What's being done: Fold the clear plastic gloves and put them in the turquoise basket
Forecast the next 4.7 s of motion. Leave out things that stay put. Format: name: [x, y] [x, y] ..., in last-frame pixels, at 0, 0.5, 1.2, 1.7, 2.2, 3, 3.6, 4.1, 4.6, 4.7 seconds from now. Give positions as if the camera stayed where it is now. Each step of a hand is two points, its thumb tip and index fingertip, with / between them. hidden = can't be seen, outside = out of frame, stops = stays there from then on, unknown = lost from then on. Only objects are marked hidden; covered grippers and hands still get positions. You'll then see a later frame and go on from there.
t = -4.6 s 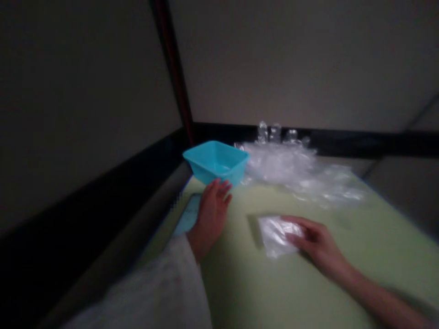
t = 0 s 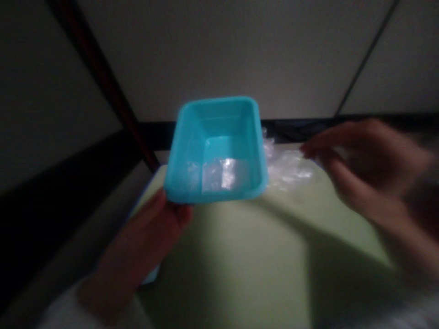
turquoise plastic basket: [217, 151] [175, 160] [177, 163] [179, 168] stops
clear plastic glove: [234, 147] [234, 147] [246, 160] [238, 218] [246, 245] [259, 245] [249, 256] [248, 255] [258, 255] [258, 253]
left hand: [170, 193]/[175, 184] [157, 187]/[162, 183] [168, 190]/[168, 185] [207, 212]/[203, 212] [256, 308]/[266, 257] [256, 322]/[273, 262] [234, 246]/[235, 217] [231, 240]/[224, 210] [247, 289]/[258, 243] [248, 289]/[257, 243]
right hand: [326, 154]/[317, 156] [273, 190]/[265, 189] [252, 208]/[245, 189] [260, 274]/[247, 273] [248, 247]/[230, 227] [256, 216]/[248, 194] [247, 231]/[236, 206] [248, 228]/[244, 200] [251, 225]/[245, 201] [252, 222]/[246, 201]

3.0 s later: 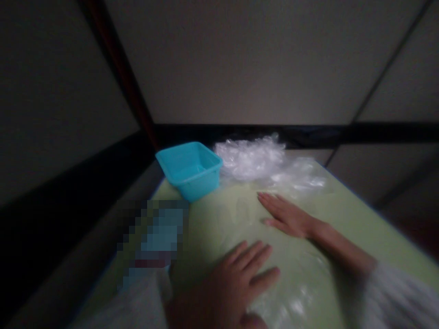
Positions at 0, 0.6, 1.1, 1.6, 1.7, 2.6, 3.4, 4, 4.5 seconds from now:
clear plastic glove: [274, 258] [263, 268] [260, 266] [274, 269] [273, 266] [272, 264] [268, 267] [265, 269] [268, 255]
left hand: outside/[284, 275] [243, 253]/[244, 223] [240, 246]/[233, 215] [255, 300]/[268, 252] [256, 301]/[267, 253] [249, 262]/[255, 246] [241, 251]/[248, 231] [246, 263]/[250, 228] [238, 245]/[244, 224]
right hand: [265, 224]/[258, 199] [257, 239]/[246, 211] [257, 236]/[254, 206] [261, 233]/[255, 207] [262, 230]/[256, 207] [277, 208]/[270, 214] [264, 247]/[249, 212] [262, 263]/[248, 218] [265, 236]/[260, 205]

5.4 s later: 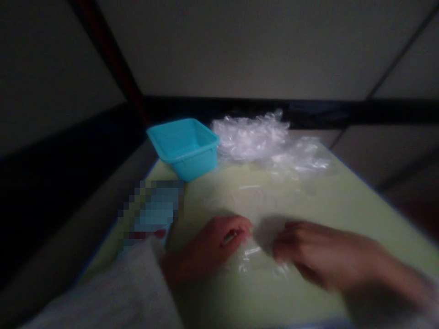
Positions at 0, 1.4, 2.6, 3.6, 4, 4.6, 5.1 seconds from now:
clear plastic glove: [259, 228] [250, 223] [251, 217] [248, 218] [251, 218] [245, 213] [244, 212]
left hand: [246, 233]/[252, 239] [217, 248]/[247, 225] [245, 249]/[240, 251] [239, 251]/[232, 253] [238, 250]/[232, 254] [259, 294]/[272, 239] [257, 304]/[276, 250]
right hand: [294, 262]/[284, 272] [264, 231]/[262, 237] [271, 301]/[243, 235] [272, 273]/[253, 215] [277, 255]/[260, 204] [270, 227]/[255, 198] [266, 220]/[255, 194]

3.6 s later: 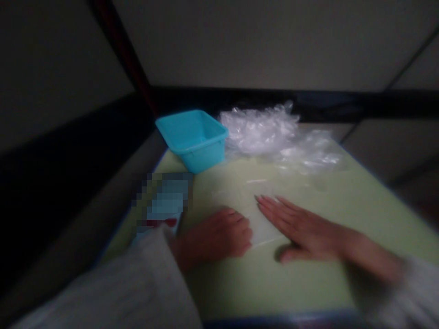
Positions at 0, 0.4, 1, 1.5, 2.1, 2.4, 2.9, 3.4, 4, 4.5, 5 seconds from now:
clear plastic glove: [256, 212] [259, 212] [253, 207] [252, 205] [252, 204] [260, 212] [264, 230] [263, 240] stops
left hand: [246, 243]/[239, 245] [245, 242]/[239, 245] [267, 284]/[280, 233] [266, 293]/[283, 243] [265, 283]/[278, 235] [257, 245]/[263, 226] [287, 317]/[299, 294] [247, 221]/[256, 208] [249, 234]/[257, 201] [247, 224]/[252, 195] [243, 216]/[246, 193]
right hand: [279, 265]/[261, 209] [284, 248]/[268, 198] [277, 221]/[263, 192] [273, 215]/[263, 188] [273, 217]/[263, 189] [279, 204]/[270, 179] [270, 207]/[258, 187] [277, 202]/[262, 186] [287, 189]/[276, 174] [282, 195]/[270, 177] [276, 198]/[266, 178]

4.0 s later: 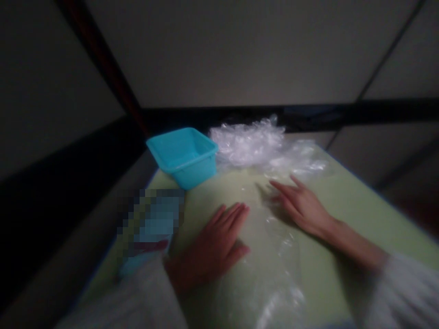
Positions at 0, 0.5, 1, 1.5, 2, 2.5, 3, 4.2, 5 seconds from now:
clear plastic glove: [262, 251] [259, 254] [260, 251] [260, 246] [259, 239] [262, 235] [262, 235] [253, 240] [257, 240]
left hand: [245, 250]/[251, 213] [243, 239]/[245, 208] [238, 231]/[240, 206] [235, 225]/[235, 205] [238, 231]/[240, 203] [255, 294]/[275, 258] [261, 312]/[280, 257] [229, 218]/[233, 204] [247, 251]/[246, 258]
right hand: [279, 199]/[267, 184] [274, 206]/[261, 188] [269, 209]/[258, 190] [266, 214]/[258, 187] [280, 192]/[272, 177] [278, 194]/[274, 180] [270, 224]/[256, 198] [295, 301]/[299, 296] [310, 298]/[306, 298]

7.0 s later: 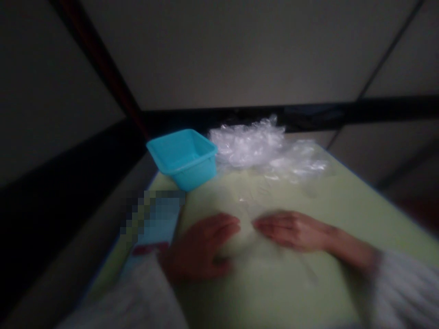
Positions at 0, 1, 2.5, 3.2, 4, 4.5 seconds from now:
clear plastic glove: [254, 227] [252, 224] [250, 202] [250, 205] [245, 204] [246, 205]
left hand: [235, 262]/[241, 234] [226, 241]/[236, 234] [231, 218]/[224, 199] [229, 218]/[221, 198] [228, 222]/[221, 192] [244, 252]/[241, 212]
right hand: [274, 244]/[257, 237] [278, 238]/[262, 233] [276, 210]/[273, 186] [278, 213]/[272, 190] [272, 224]/[263, 208] [270, 253]/[257, 206]

